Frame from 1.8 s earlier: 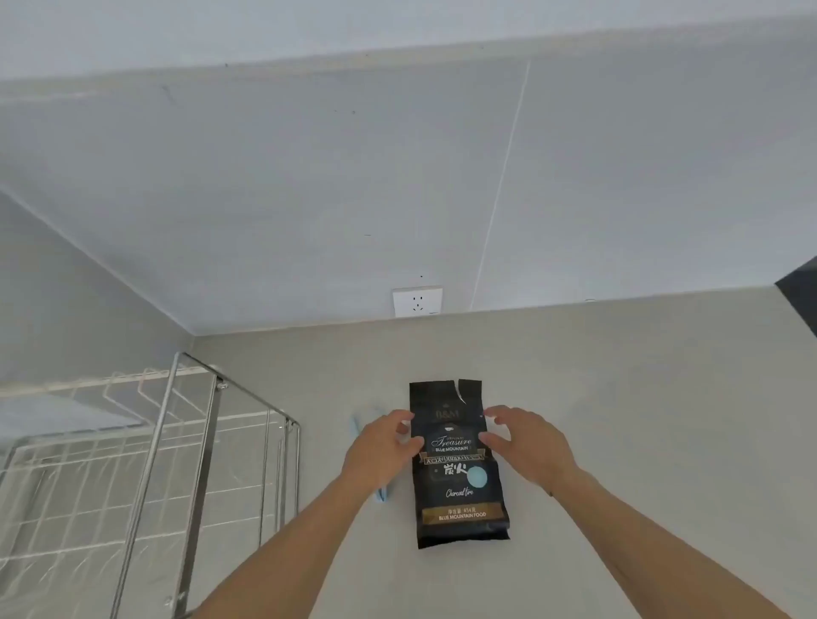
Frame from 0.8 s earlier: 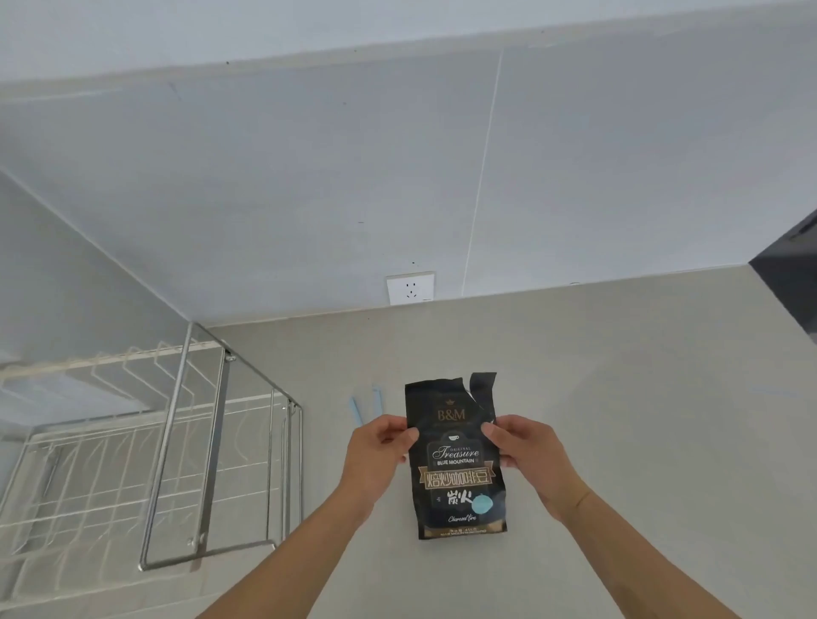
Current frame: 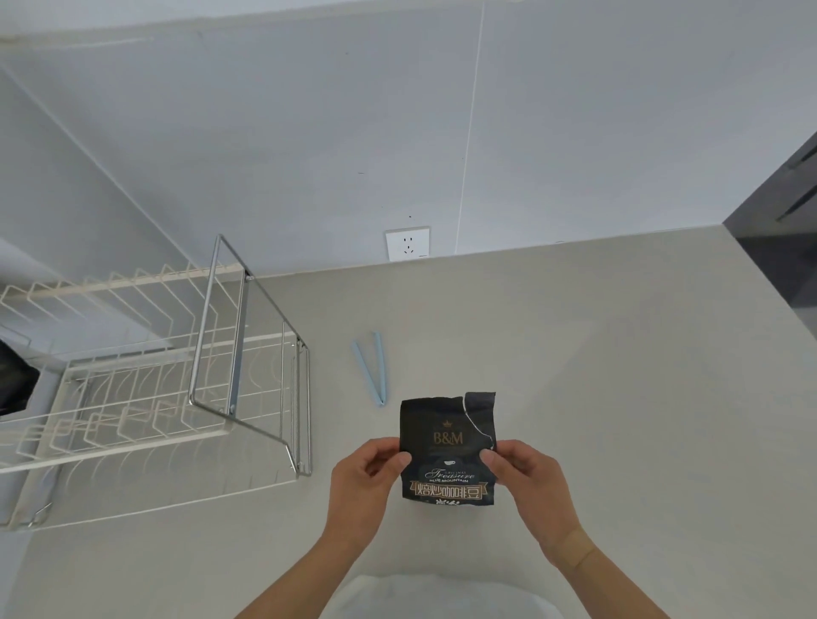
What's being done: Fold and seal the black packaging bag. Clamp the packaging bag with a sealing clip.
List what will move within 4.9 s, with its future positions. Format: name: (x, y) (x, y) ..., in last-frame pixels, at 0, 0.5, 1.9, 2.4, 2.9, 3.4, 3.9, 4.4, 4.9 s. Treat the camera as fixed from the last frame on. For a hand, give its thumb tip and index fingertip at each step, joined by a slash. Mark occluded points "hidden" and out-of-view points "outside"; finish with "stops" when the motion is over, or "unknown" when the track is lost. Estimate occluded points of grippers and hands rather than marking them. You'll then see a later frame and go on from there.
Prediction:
black coffee bag: (448, 457) (448, 459) (449, 474) (450, 475) (439, 518) stops
light blue sealing clip: (374, 370) (374, 370) (374, 370) (374, 370) (374, 370) (374, 370) (376, 374) (417, 421) (437, 485)
left hand: (404, 456)/(407, 447) (409, 454)/(417, 439) (418, 454)/(409, 454) (416, 473)/(416, 465) (401, 521)/(400, 513) (384, 434)/(383, 420) (381, 407)/(373, 400) (365, 464)/(370, 452) (379, 503)/(381, 493)
right hand: (484, 455)/(481, 451) (486, 461)/(480, 438) (478, 469)/(495, 471) (481, 478)/(479, 474) (474, 520)/(467, 512) (468, 521)/(461, 508) (470, 519)/(463, 506) (465, 506)/(467, 503) (475, 508)/(463, 497)

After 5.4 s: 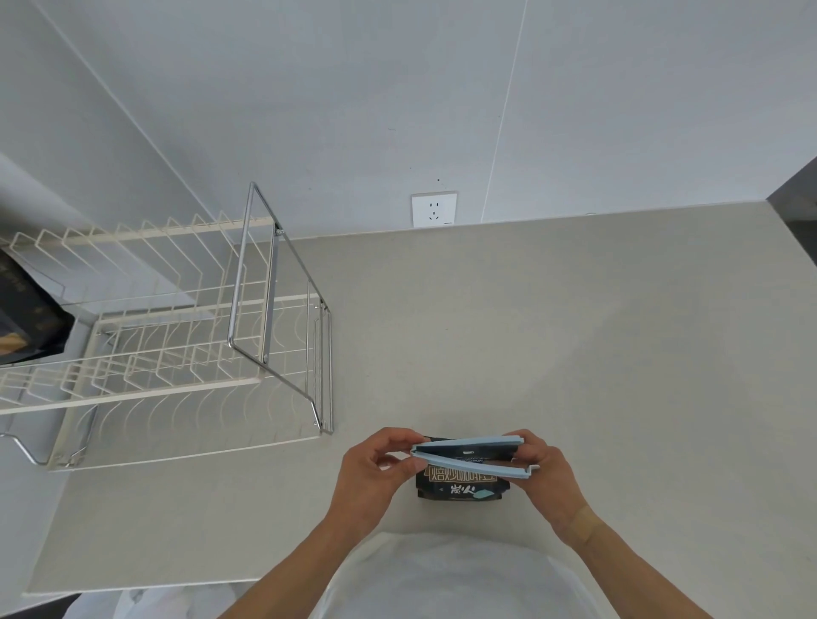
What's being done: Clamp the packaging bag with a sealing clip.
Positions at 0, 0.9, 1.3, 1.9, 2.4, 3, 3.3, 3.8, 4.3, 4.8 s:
black coffee bag: (462, 476) (472, 476) (475, 476) (477, 474) (477, 473) (477, 475) (479, 476) (479, 477) (492, 479) (493, 481)
light blue sealing clip: (472, 457) (484, 453) (490, 454) (488, 452) (487, 449) (487, 451) (487, 453) (488, 457) (521, 453) (518, 457)
left hand: (420, 462)/(420, 440) (468, 466)/(471, 446) (467, 465)/(472, 447) (464, 465)/(466, 447) (466, 464)/(470, 447) (465, 464)/(469, 448) (465, 466)/(469, 450) (470, 472)/(469, 451) (500, 450)/(500, 449) (489, 445)/(491, 453)
right hand: (497, 471)/(493, 468) (485, 469)/(497, 453) (507, 470)/(510, 443) (509, 463)/(522, 452) (508, 462)/(520, 450) (507, 465)/(515, 449) (507, 465)/(519, 454) (507, 468)/(513, 451) (501, 463)/(501, 444) (498, 464)/(501, 447)

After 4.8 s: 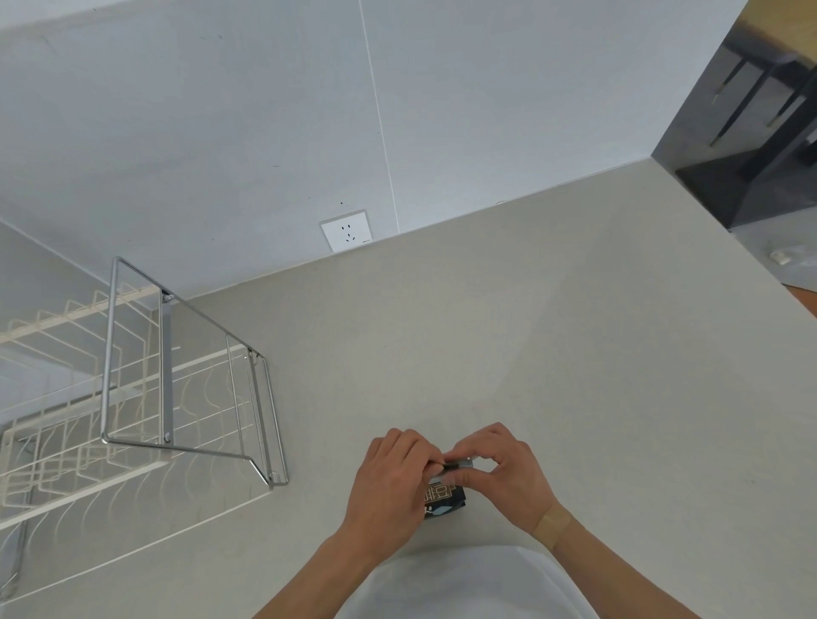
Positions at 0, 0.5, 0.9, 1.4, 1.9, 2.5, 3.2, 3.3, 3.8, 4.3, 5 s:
black coffee bag: (440, 494) (437, 492) (410, 494) (388, 504) (392, 502) (390, 501) (395, 500) (402, 497) (429, 493) (424, 494) (415, 495)
light blue sealing clip: (451, 467) (445, 470) (407, 478) (383, 486) (387, 488) (389, 489) (399, 485) (406, 483) (438, 472) (428, 475) (419, 479)
left hand: (429, 459)/(434, 466) (432, 457)/(434, 463) (368, 494)/(366, 478) (373, 488)/(371, 473) (375, 493)/(372, 482) (371, 499)/(367, 485) (380, 497)/(374, 480) (384, 503)/(380, 472) (432, 478)/(430, 470) (421, 474)/(424, 465) (393, 538)/(380, 468)
right hand: (443, 475)/(443, 457) (445, 480)/(445, 463) (419, 478)/(415, 456) (376, 484)/(373, 480) (387, 482)/(384, 489) (387, 490)/(389, 487) (394, 504)/(391, 481) (415, 503)/(407, 469) (446, 486)/(441, 463) (446, 483)/(444, 470) (442, 527)/(444, 465)

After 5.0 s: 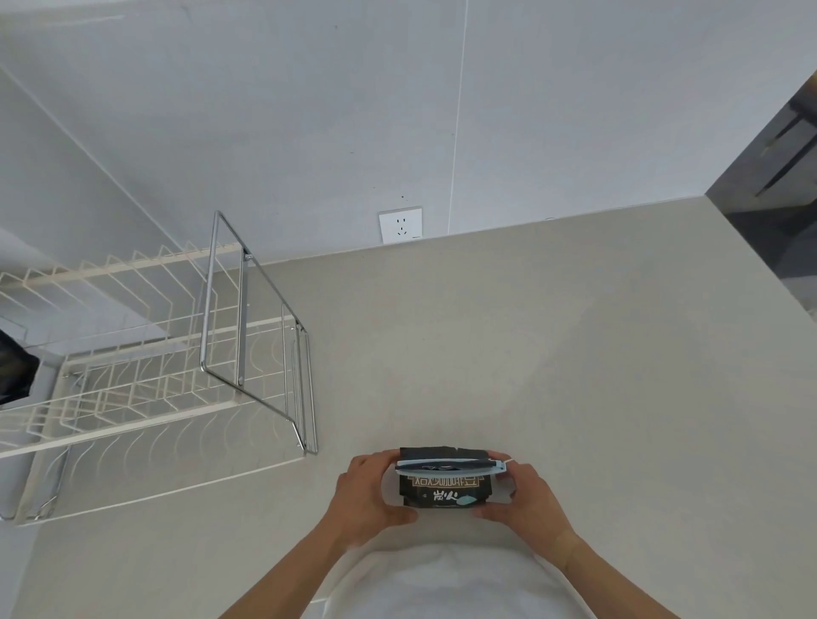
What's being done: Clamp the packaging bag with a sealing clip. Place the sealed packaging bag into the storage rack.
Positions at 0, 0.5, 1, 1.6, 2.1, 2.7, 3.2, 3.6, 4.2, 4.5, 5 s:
black coffee bag: (444, 481) (445, 481) (449, 463) (446, 378) (375, 229) (78, 198) (5, 289) (72, 343) (20, 348) (34, 346) (32, 315)
light blue sealing clip: (449, 467) (450, 466) (453, 450) (454, 354) (386, 184) (74, 149) (3, 257) (74, 319) (31, 322) (41, 322) (40, 290)
left hand: (419, 519)/(412, 451) (423, 510)/(412, 452) (422, 497)/(414, 438) (410, 417)/(392, 361) (323, 314)/(300, 234) (35, 290)/(11, 215) outside (45, 386)/(24, 330) outside outside outside
right hand: (468, 516)/(476, 457) (470, 515)/(474, 460) (471, 496)/(483, 445) (483, 415)/(492, 357) (431, 287)/(439, 209) (127, 255)/(152, 164) (35, 321)/(56, 253) (100, 369)/(117, 306) (97, 363)/(115, 302) (90, 361)/(113, 301) (82, 330)/(101, 273)

